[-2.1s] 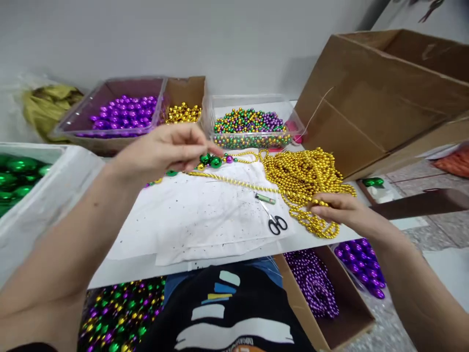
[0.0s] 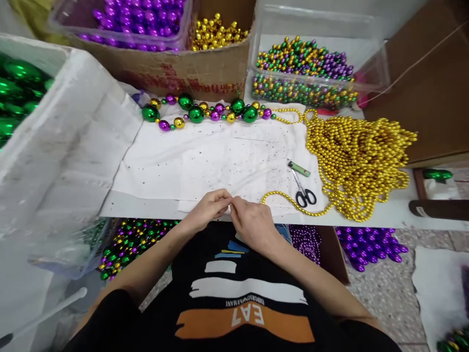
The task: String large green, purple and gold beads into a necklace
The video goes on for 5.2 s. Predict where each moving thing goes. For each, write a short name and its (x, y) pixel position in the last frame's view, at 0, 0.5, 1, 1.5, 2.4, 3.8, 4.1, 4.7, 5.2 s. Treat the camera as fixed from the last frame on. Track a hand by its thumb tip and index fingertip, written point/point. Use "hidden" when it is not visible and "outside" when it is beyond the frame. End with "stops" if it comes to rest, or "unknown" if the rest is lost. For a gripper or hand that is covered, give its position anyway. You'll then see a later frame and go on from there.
short strand of small gold beads: (268, 195) (239, 218) (252, 218) (256, 225) (258, 220) (256, 218) (259, 220) (254, 219) (256, 217)
left hand: (236, 197)/(231, 205) (216, 217)/(212, 220) (198, 220)/(195, 218) (207, 223)/(207, 226) (213, 217)/(208, 220) (216, 216)/(208, 219) (212, 217)/(209, 219) (213, 216)/(207, 220) (215, 215)/(207, 219)
right hand: (233, 205)/(233, 208) (260, 225)/(258, 224) (309, 223)/(307, 224) (305, 227)/(301, 228) (303, 224)/(302, 225) (307, 224)/(307, 227) (303, 225)/(302, 226) (305, 223)/(304, 227) (308, 223)/(308, 226)

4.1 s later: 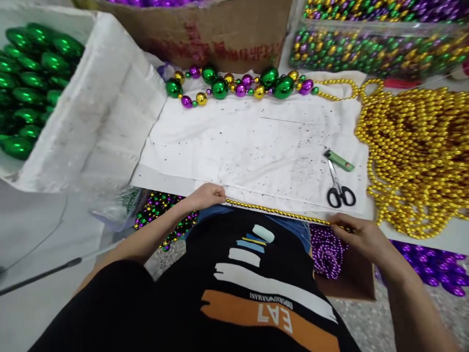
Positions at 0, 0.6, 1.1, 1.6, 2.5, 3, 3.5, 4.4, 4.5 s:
short strand of small gold beads: (276, 211) (269, 209) (270, 207) (270, 207) (273, 209) (275, 211) (279, 202) (271, 169) (280, 170)
left hand: (225, 201)/(222, 202) (226, 199)/(220, 202) (228, 199)/(220, 201) (228, 199)/(220, 201) (228, 200)/(221, 202) (225, 199)/(220, 202) (223, 190)/(219, 194) (251, 149)/(244, 154) (276, 160)/(267, 165)

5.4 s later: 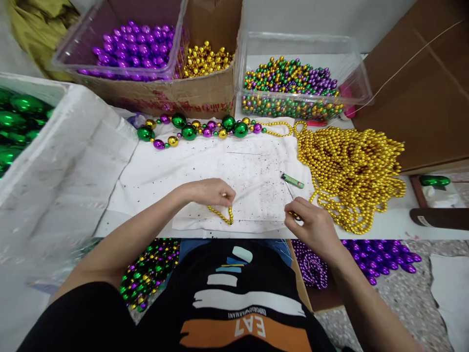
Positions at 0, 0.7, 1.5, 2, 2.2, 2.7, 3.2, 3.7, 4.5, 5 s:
short strand of small gold beads: (227, 220) (226, 202) (227, 201) (223, 206) (224, 207) (224, 201) (224, 205) (226, 199) (222, 199) (213, 204)
left hand: (229, 204)/(224, 208) (205, 168)/(201, 172) (227, 172)/(220, 178) (216, 161)/(213, 169) (212, 162)/(212, 167) (210, 163)/(207, 170) (208, 166)/(205, 171) (236, 173)/(233, 178) (223, 162)/(220, 168) (230, 169)/(226, 177)
right hand: (290, 212)/(288, 218) (301, 214)/(301, 218) (292, 190)/(289, 193) (219, 184)/(214, 184) (224, 189)/(218, 187) (225, 189)/(224, 191) (221, 189)/(218, 193) (236, 176)/(237, 183) (256, 164)/(253, 170) (213, 187)/(201, 191)

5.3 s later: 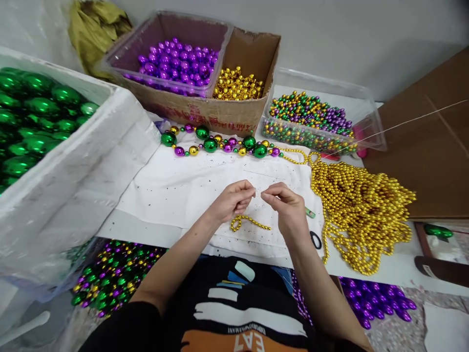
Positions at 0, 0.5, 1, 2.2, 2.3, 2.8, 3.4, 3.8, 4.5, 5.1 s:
left hand: (257, 189)/(251, 195) (264, 192)/(254, 198) (262, 193)/(254, 200) (247, 183)/(247, 191) (252, 186)/(251, 200) (245, 196)/(248, 198) (254, 185)/(248, 190) (254, 194)/(247, 194) (245, 191)/(242, 193) (250, 202)/(245, 202)
right hand: (260, 193)/(262, 195) (265, 194)/(265, 194) (262, 197)/(262, 193) (267, 192)/(265, 197) (261, 197)/(257, 200) (251, 206)/(243, 209) (253, 186)/(252, 188) (251, 188)/(250, 191) (248, 196)/(242, 197) (250, 198)/(249, 198)

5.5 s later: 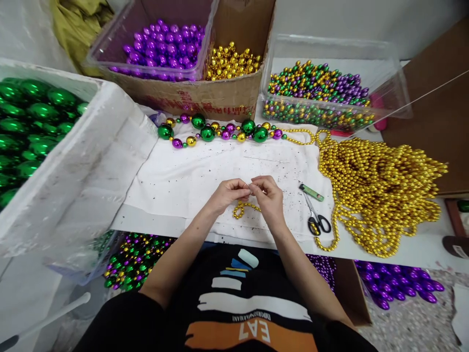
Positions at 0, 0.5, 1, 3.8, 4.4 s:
short strand of small gold beads: (240, 208) (243, 207) (242, 206) (213, 189) (213, 189)
left hand: (253, 191)/(248, 190) (249, 191)/(246, 192) (240, 188)/(237, 191) (226, 195)/(226, 197) (249, 196)/(252, 199)
right hand: (253, 183)/(252, 186) (268, 163)/(265, 167) (273, 172)/(274, 179) (436, 209)/(433, 214) (252, 184)/(247, 199)

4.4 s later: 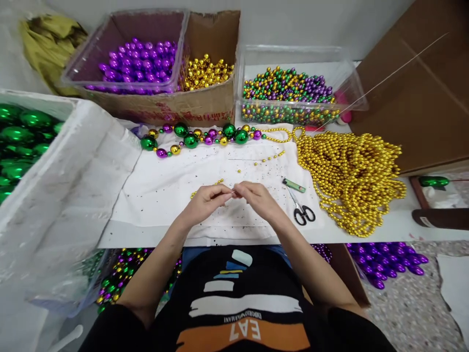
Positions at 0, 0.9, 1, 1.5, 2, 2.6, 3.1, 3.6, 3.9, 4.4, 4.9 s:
black-handled scissors: (300, 208) (300, 208) (300, 208) (299, 208) (298, 207) (328, 257) (286, 232) (288, 232) (313, 205) (284, 187) (284, 187)
left hand: (230, 195)/(234, 198) (252, 187)/(258, 182) (256, 188)/(261, 186) (269, 197)/(265, 203) (260, 185)/(256, 189) (258, 188)/(255, 192) (268, 205)/(262, 210) (266, 211)/(260, 217) (251, 215)/(247, 219) (243, 206)/(240, 212) (240, 191)/(237, 197)
right hand: (231, 184)/(229, 198) (252, 180)/(250, 183) (255, 182)/(252, 186) (283, 195)/(279, 197) (305, 212)/(301, 203) (332, 274)/(319, 248) (294, 244)/(275, 226) (291, 237)/(280, 225) (307, 208)/(303, 197) (284, 203)/(278, 204) (274, 205)/(269, 197)

